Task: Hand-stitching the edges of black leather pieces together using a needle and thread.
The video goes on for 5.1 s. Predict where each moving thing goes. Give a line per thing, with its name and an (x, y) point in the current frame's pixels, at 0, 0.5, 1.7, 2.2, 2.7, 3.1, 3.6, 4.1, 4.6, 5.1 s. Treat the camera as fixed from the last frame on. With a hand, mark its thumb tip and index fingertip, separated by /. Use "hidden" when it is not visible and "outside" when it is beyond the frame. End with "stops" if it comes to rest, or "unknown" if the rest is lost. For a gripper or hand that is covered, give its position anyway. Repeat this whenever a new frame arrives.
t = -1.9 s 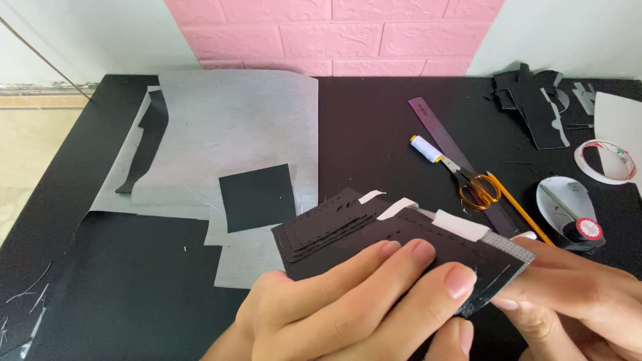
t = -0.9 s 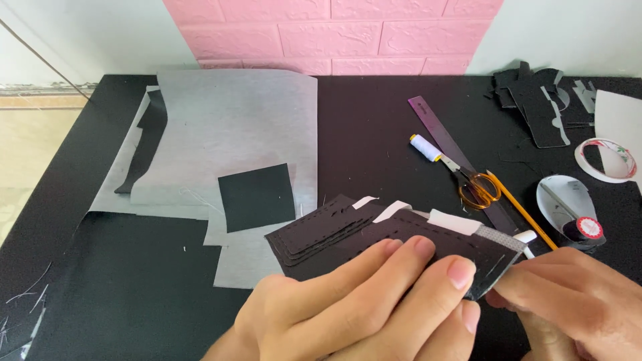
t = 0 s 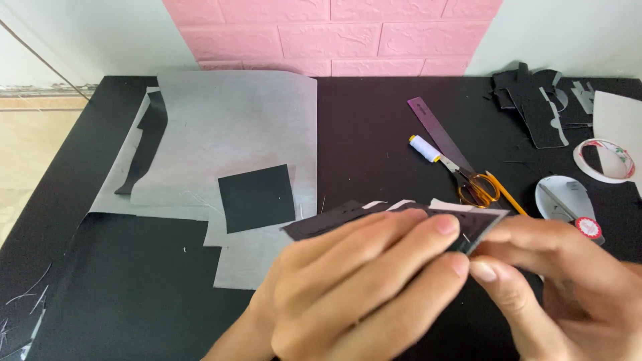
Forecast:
black leather wallet piece: (396, 223) (461, 210) (412, 234) (414, 236) (414, 244) (394, 237) (424, 257) (436, 225) (445, 222) (431, 261)
sewing needle with black thread: (466, 239) (463, 215) (450, 193) (461, 165) (568, 88) (570, 111) (575, 148) (581, 200) (476, 206) (456, 230)
left hand: (441, 279)/(451, 262) (422, 218)/(442, 217) (425, 221)/(430, 197) (423, 219)/(431, 192) (423, 212)/(431, 203) (396, 195)/(402, 189) (419, 213)/(423, 206) (471, 279)/(466, 179) (419, 206)/(421, 198) (416, 223)/(405, 238)
right hand: (481, 253)/(481, 241) (524, 213)/(490, 194) (460, 165)/(452, 197) (457, 170)/(449, 183) (549, 114)/(566, 97) outside/(632, 126) (505, 228)/(503, 230) (551, 215)/(541, 209) (495, 212)/(493, 210) (476, 233)/(475, 234)

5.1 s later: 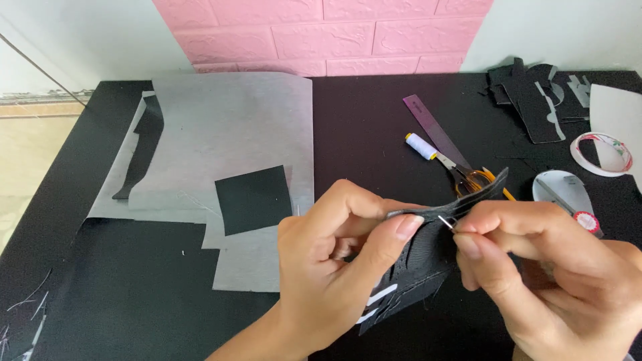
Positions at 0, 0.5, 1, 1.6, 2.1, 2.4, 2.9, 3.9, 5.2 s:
black leather wallet piece: (421, 256) (426, 255) (427, 254) (428, 188) (427, 219) (447, 216) (429, 200) (451, 203) (408, 248)
sewing needle with black thread: (447, 225) (451, 227) (455, 229) (445, 234) hidden hidden hidden hidden (443, 187)
left hand: (405, 219)/(396, 234) (407, 223)/(413, 222) (421, 228)/(424, 224) (369, 241)/(434, 254) (436, 307)/(463, 292) (457, 304)/(467, 294) (408, 312)/(422, 279) (442, 273)/(444, 270) (423, 216)/(421, 215)
right hand: (467, 227)/(466, 228) (472, 231)/(468, 230) (477, 233)/(472, 226) (465, 229)/(450, 238) (482, 259)/(468, 270) (494, 262)/(480, 285) (474, 258)/(461, 250) (484, 240)/(475, 248) (451, 162)/(432, 171)

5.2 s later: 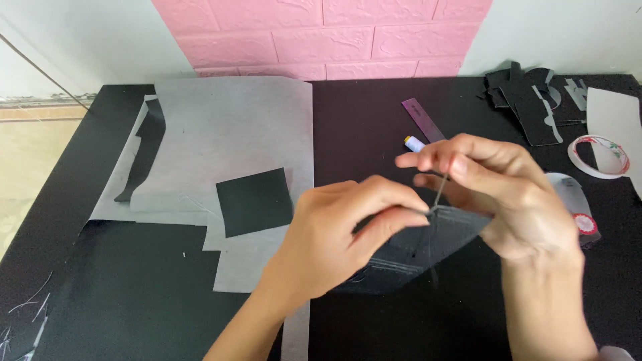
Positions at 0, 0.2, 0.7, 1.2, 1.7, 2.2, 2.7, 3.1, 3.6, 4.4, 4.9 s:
black leather wallet piece: (406, 249) (408, 231) (420, 245) (409, 241) (394, 263) (421, 227) (414, 261) (413, 258) (414, 250) (415, 230) (432, 227)
sewing needle with black thread: (441, 189) (422, 193) (444, 199) (472, 207) (505, 217) (516, 178) (444, 222) (450, 226) (448, 223) (453, 250) (448, 244)
left hand: (421, 217)/(419, 216) (402, 200)/(404, 195) (422, 213)/(422, 206) (401, 195)/(401, 196) (432, 228)/(399, 174) (404, 201)/(431, 175) (409, 227)/(417, 209) (417, 235)/(417, 215) (416, 227)/(418, 213) (430, 272)/(428, 259) (418, 281)/(424, 256)
right hand: (448, 165)/(430, 173) (423, 190)/(424, 210) (553, 110)/(567, 85) outside (478, 235)/(477, 243) (510, 198)/(490, 207) (460, 226)/(460, 239) (466, 226)/(459, 238) (466, 225)/(456, 238) (474, 241)/(465, 247) (466, 249)/(463, 249)

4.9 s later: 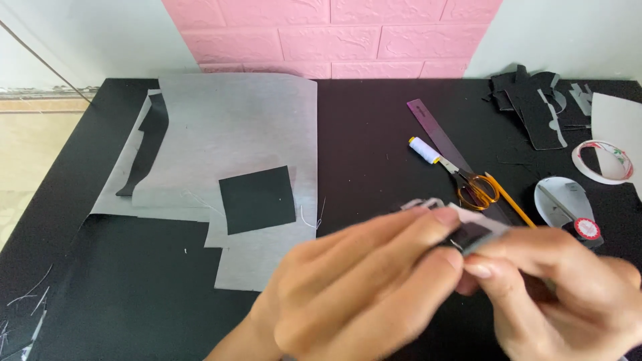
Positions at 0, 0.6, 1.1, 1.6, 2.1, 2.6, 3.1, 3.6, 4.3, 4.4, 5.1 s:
black leather wallet piece: (451, 229) (453, 216) (420, 248) (392, 254) (431, 250) (409, 238) (412, 237) (408, 242) (415, 247) (415, 247) (423, 246)
sewing needle with black thread: (457, 246) (452, 216) (491, 165) (486, 163) (480, 161) (475, 158) (449, 197) (441, 198) (442, 208) (441, 208) (448, 213)
left hand: (438, 283)/(441, 257) (424, 229)/(432, 223) (419, 224)/(430, 227) (409, 202)/(411, 206) (425, 211)/(427, 205) (433, 219)/(450, 171) (410, 203)/(417, 184) (411, 197)/(406, 194) (419, 207)/(413, 202) (420, 208)/(413, 202) (425, 213)/(425, 208)
right hand: (476, 251)/(472, 251) (526, 239)/(500, 217) (512, 138)/(491, 145) outside/(641, 111) (466, 216)/(458, 224) (489, 189)/(482, 198) (457, 210)/(458, 214) (453, 211)/(447, 213) (462, 215)/(454, 226) stops

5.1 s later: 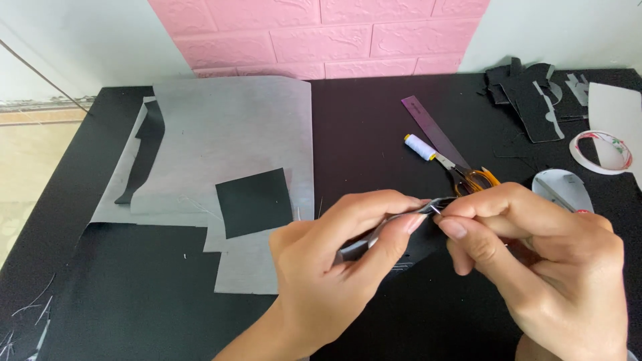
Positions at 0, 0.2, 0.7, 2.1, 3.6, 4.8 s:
black leather wallet piece: (409, 246) (427, 223) (426, 195) (412, 246) (412, 242) (431, 200)
sewing needle with black thread: (436, 211) (442, 212) (429, 213) (611, 140) (451, 196) (438, 215)
left hand: (411, 213)/(409, 207) (411, 218)/(422, 215) (395, 233)/(405, 211) (406, 209)/(406, 205) (405, 222)/(419, 196) (377, 203)/(414, 210)
right hand: (451, 217)/(445, 228) (458, 215)/(452, 227) (447, 231)/(437, 241) (632, 125)/(636, 152) (474, 207)/(473, 216) (463, 216)/(452, 217)

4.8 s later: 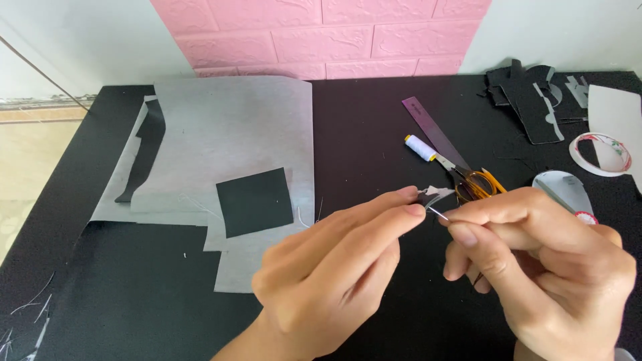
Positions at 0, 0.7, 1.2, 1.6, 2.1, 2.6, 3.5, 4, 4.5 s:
black leather wallet piece: (431, 199) (427, 215) (441, 219) (425, 278) (424, 262) (402, 240) (360, 226) (373, 190) (379, 213)
sewing needle with black thread: (438, 214) (445, 231) (443, 229) (437, 232) (432, 225) (410, 197) hidden hidden hidden
left hand: (378, 201)/(415, 208) (403, 319)/(420, 239) (438, 271)/(433, 247) (424, 231)/(434, 204) (417, 225)/(411, 224) (399, 194)/(393, 208) (370, 163)/(361, 185) (359, 150)/(360, 157) (362, 167)/(361, 171)
right hand: (463, 215)/(452, 216) (462, 226)/(459, 230) (476, 227)/(469, 238) (451, 219)/(452, 233) (432, 202)/(427, 211) (443, 208)/(443, 170) (487, 179)/(479, 183) outside unknown

